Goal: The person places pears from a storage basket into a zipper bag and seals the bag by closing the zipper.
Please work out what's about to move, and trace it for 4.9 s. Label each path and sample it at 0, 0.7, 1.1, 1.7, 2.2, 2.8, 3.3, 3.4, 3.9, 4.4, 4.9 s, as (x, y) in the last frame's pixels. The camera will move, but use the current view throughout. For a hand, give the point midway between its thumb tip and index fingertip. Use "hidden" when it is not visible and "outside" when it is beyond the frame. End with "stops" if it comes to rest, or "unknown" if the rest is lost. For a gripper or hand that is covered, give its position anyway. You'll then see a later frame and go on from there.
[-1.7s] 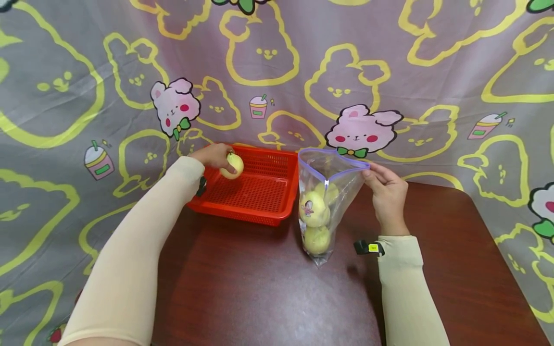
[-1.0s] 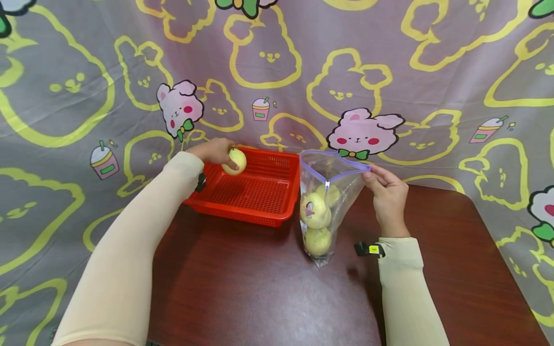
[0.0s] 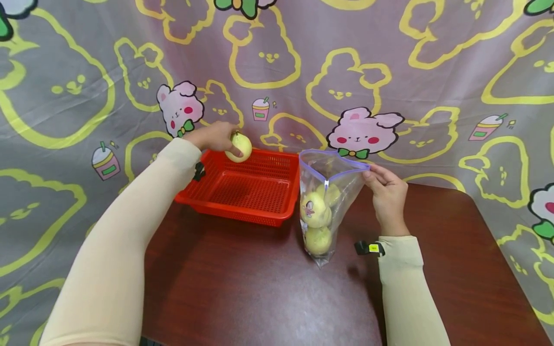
yellow pear: (239, 148) (247, 141) (251, 138) (256, 135) (261, 134) (269, 129) (281, 128) (283, 129) (291, 130) (298, 131) (308, 134)
left hand: (241, 142) (250, 138) (254, 134) (260, 130) (266, 128) (273, 127) (284, 127) (286, 127) (295, 127) (302, 128) (312, 132)

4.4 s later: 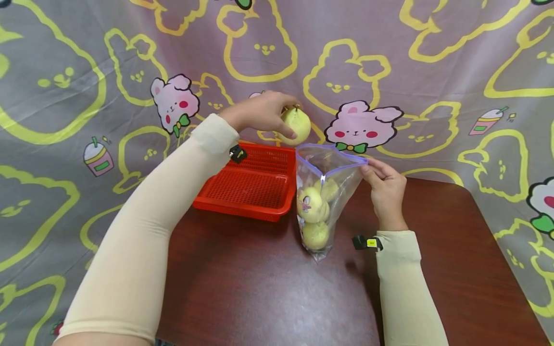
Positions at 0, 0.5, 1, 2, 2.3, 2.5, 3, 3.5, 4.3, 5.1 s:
yellow pear: (294, 126) (305, 129) (313, 135) (324, 147) (325, 152) (326, 154) (327, 159) (328, 164) (326, 171) (318, 175)
left hand: (299, 123) (309, 127) (317, 134) (328, 145) (330, 150) (330, 154) (331, 160) (331, 166) (329, 168) (321, 169)

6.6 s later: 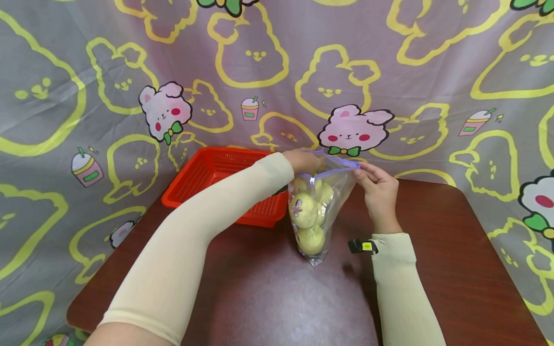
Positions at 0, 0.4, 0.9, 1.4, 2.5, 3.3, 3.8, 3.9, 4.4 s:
clear printed zipper bag of pears: (317, 202) (317, 203) (316, 205) (313, 206) (314, 204) (311, 205) stops
left hand: (319, 171) (318, 176) (312, 152) (290, 143) (324, 153) (323, 151) (320, 146) (320, 144) (321, 138)
right hand: (357, 166) (357, 166) (358, 168) (357, 170) (352, 167) (303, 192) (302, 193) (302, 193) (308, 195)

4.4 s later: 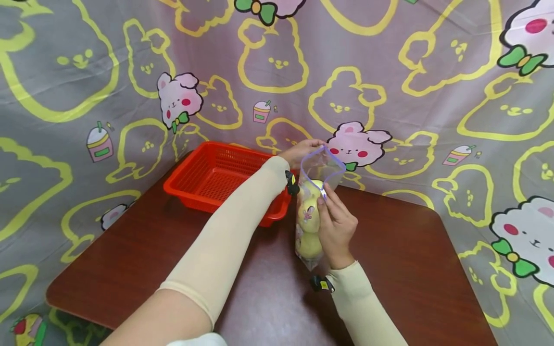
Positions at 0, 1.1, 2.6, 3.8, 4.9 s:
clear printed zipper bag of pears: (315, 204) (334, 205) (348, 204) (342, 214) (343, 213)
left hand: (327, 147) (310, 141) (304, 150) (298, 164) (300, 166)
right hand: (321, 195) (374, 190) (418, 185) (398, 191) (397, 193)

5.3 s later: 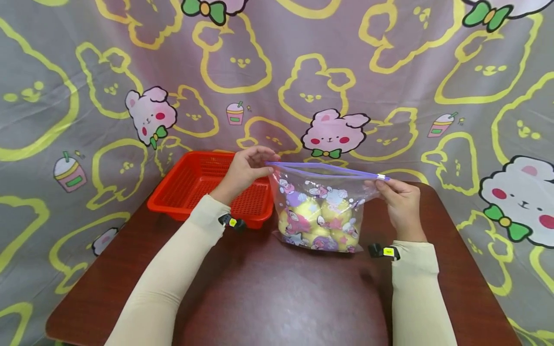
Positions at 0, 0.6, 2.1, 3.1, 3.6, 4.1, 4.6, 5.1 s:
left hand: (274, 162) (308, 152) (382, 178) (379, 179) (375, 179) (369, 176) (366, 176) (364, 175)

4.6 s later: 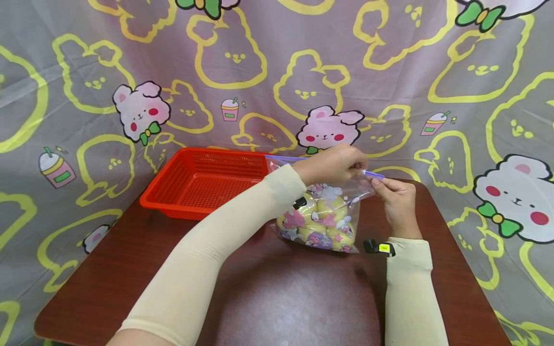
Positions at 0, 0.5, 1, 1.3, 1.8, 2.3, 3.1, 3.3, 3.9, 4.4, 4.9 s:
left hand: (361, 174) (359, 172) (356, 172) (355, 172) (353, 170) (349, 169) (350, 169) (351, 170) (353, 174) stops

